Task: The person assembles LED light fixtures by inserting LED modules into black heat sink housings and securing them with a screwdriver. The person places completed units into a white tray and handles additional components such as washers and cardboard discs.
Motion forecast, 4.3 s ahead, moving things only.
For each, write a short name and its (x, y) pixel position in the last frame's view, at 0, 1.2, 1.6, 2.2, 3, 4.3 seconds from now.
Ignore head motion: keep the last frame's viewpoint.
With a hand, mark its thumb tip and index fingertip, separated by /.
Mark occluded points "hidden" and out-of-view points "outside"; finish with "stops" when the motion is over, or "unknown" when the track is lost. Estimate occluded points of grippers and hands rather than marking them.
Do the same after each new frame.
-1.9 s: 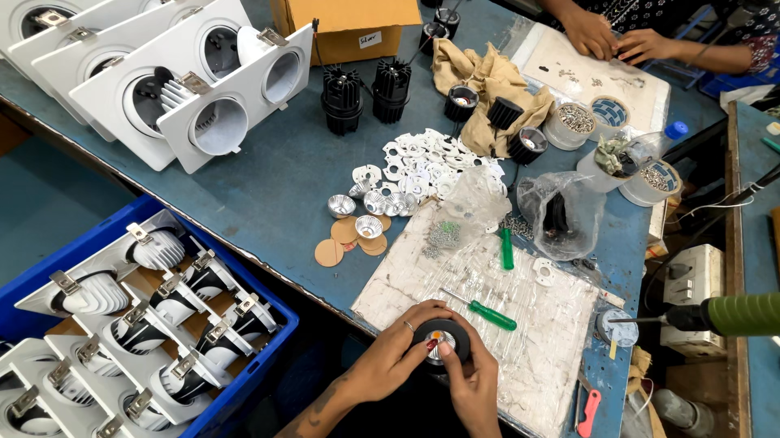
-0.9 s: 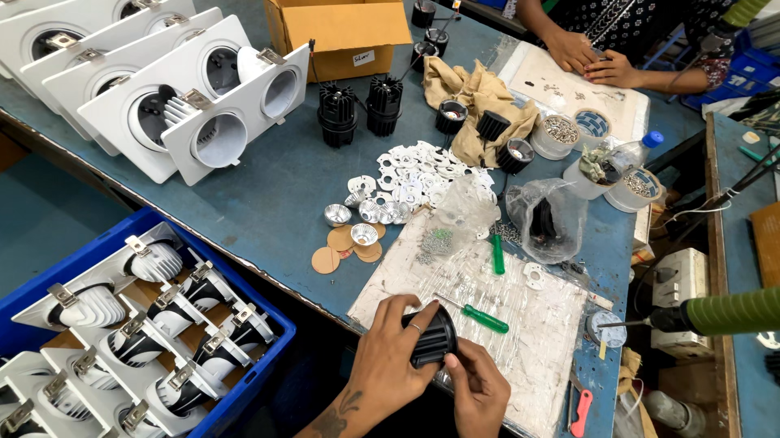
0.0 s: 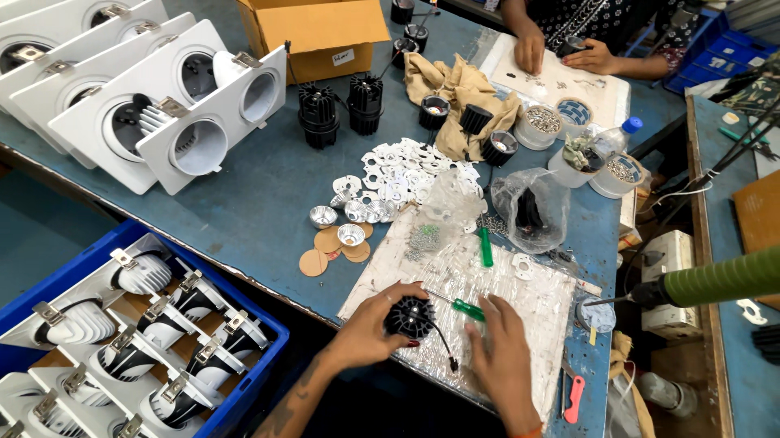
green-handled screwdriver: (466, 308) (470, 336) (462, 337) (460, 333) hidden (465, 316)
left hand: (411, 344)/(423, 295) (408, 336)/(432, 293) (411, 342)/(433, 301) (426, 311)/(427, 300) (415, 302)/(428, 293) (403, 334)/(431, 283)
right hand: (471, 325)/(482, 298) (480, 361)/(452, 330) (474, 359)/(445, 330) (473, 352)/(446, 327) (453, 329)/(448, 314) (498, 343)/(490, 329)

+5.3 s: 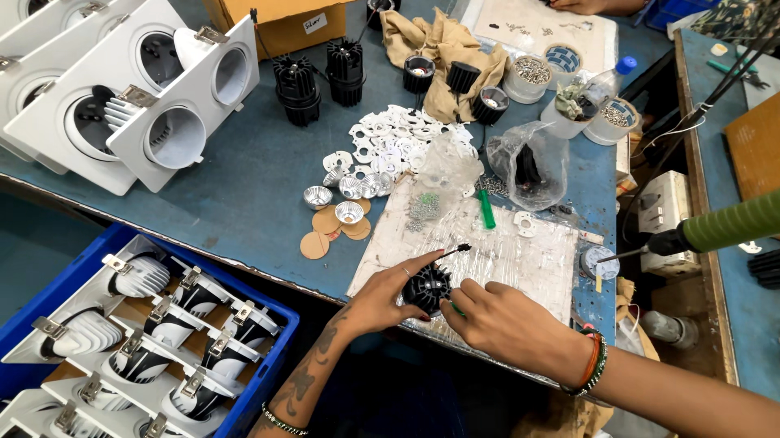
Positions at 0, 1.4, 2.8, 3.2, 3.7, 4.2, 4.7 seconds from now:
black finned LED module with trim ring: (427, 288) (434, 295) (434, 289) (429, 284) (374, 270) (387, 275) (389, 279)
green-handled screwdriver: (456, 309) hidden hidden hidden (473, 266) stops
left hand: (425, 323)/(440, 249) (458, 254)/(478, 253) (436, 244)/(456, 249) (426, 240)/(444, 247) (316, 239)/(368, 231) (353, 256)/(390, 246) (351, 258)/(385, 252)
right hand: (472, 326)/(453, 300) (466, 319)/(470, 300) (471, 314)/(478, 299) (470, 327)/(478, 326) (474, 276)/(473, 259) (386, 323)/(393, 279) (388, 322)/(392, 281)

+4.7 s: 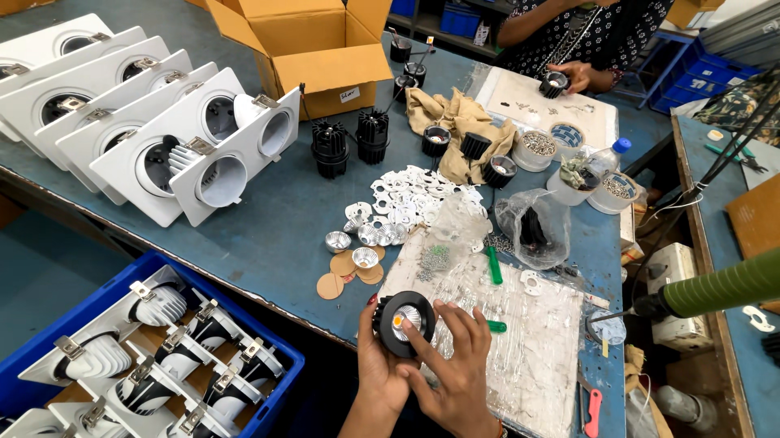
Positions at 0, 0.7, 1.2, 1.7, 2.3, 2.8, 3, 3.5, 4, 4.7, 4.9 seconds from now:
black finned LED module with trim ring: (403, 324) (411, 321) (354, 245) (286, 176) (285, 190) (283, 181) stops
black finned LED module with trim ring: (329, 139) (329, 139) (329, 139) (329, 139) (329, 139) (329, 139) (332, 133) (392, 195) (436, 285) (407, 235) (355, 144)
left hand: (369, 302)/(400, 299) (377, 295)/(404, 285) (338, 248)/(334, 221) (273, 168)/(270, 162) (282, 170)/(282, 179) (300, 154)/(280, 151) (345, 142)/(298, 92) (363, 197)/(382, 193) (404, 280)/(422, 277) (399, 243)/(393, 214) (365, 155)/(354, 123)
right hand: (401, 366)/(407, 326) (409, 343)/(435, 288) (407, 312)/(437, 267) (421, 313)/(422, 291) (412, 318)/(411, 302) (411, 317)/(411, 299) (411, 315)/(410, 302) (419, 315)/(445, 286) (419, 336)/(435, 292) (418, 321)/(452, 288) (419, 318)/(447, 286)

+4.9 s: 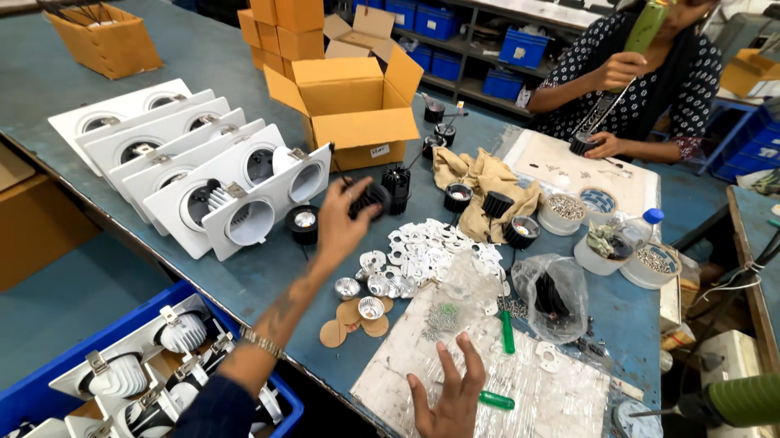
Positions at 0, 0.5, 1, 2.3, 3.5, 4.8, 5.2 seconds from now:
black finned LED module with trim ring: (366, 200) (355, 192) (350, 197) stops
black heat sink with bare LED: (458, 197) (458, 197) (458, 197) (457, 198) (437, 381) (462, 420) (435, 366)
left hand: (376, 209)/(368, 180) (363, 196)/(358, 173) (371, 202)/(360, 160) (465, 202)/(453, 177) (444, 415)/(428, 357) outside/(478, 380) (448, 383)/(430, 328)
right hand: (413, 378)/(443, 348) (409, 376)/(431, 343) (408, 375)/(427, 343) (455, 390)/(471, 387) (467, 395)/(472, 377) (543, 336)/(540, 326) (535, 301)/(549, 296)

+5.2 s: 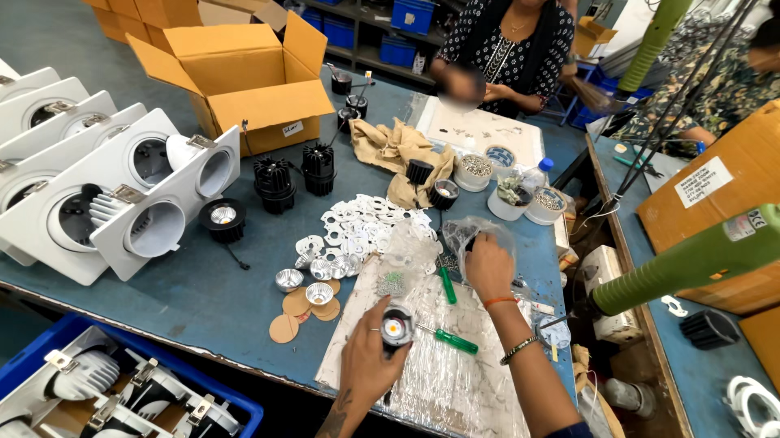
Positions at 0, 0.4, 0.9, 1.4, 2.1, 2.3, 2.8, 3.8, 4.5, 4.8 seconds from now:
black heat sink with bare LED: (395, 330) (381, 326) (380, 325) (382, 327) (383, 323) (380, 322) (377, 325) (383, 320) (375, 327) (380, 321)
black trim ring: hidden hidden hidden (462, 390) (440, 385) (431, 379) stops
green-handled screwdriver: (446, 282) (446, 282) (446, 282) (446, 282) (446, 282) (446, 282) (448, 277) (444, 151) stops
left hand: (408, 342)/(384, 297) (396, 337)/(374, 296) (393, 335)/(376, 300) (396, 338)/(382, 305) (398, 336)/(388, 307) (395, 337)/(384, 309) (382, 343)/(372, 312) (381, 320)/(379, 304) (376, 332)/(374, 314) (377, 327)/(377, 313)
right hand: (469, 255)/(479, 248) (474, 251)/(484, 253) (469, 252)/(482, 246) (491, 390)/(476, 367) (442, 417)/(431, 389) (431, 400)/(435, 377) (450, 295)/(452, 294) (477, 146)/(477, 135) (453, 123)/(441, 116) (347, 241)/(340, 237)

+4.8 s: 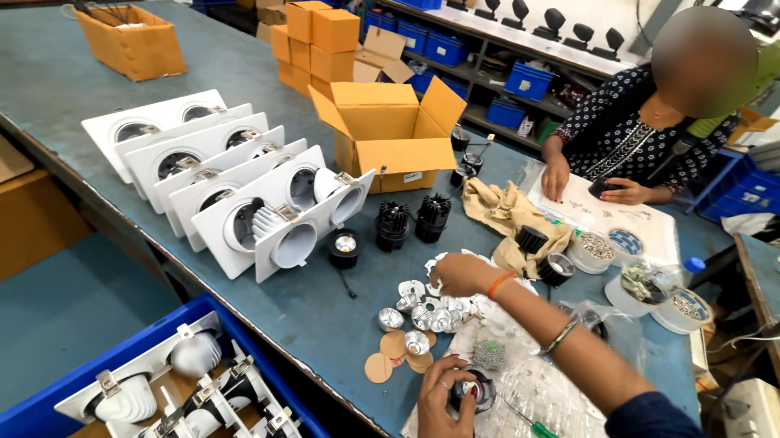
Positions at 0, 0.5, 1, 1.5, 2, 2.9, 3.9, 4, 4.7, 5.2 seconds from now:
black heat sink with bare LED: (472, 392) (469, 390) (470, 396) (466, 400) outside outside outside stops
silver reflector cup: (407, 302) (404, 295) outside outside outside outside outside stops
left hand: (467, 397)/(470, 383) (461, 389)/(466, 377) (477, 414)/(465, 362) (483, 427)/(454, 358) outside/(498, 405) outside/(499, 400) outside/(498, 428) stops
right hand: (444, 294)/(437, 287) (413, 299)/(410, 299) outside outside outside outside outside outside outside/(494, 436) outside/(493, 437)

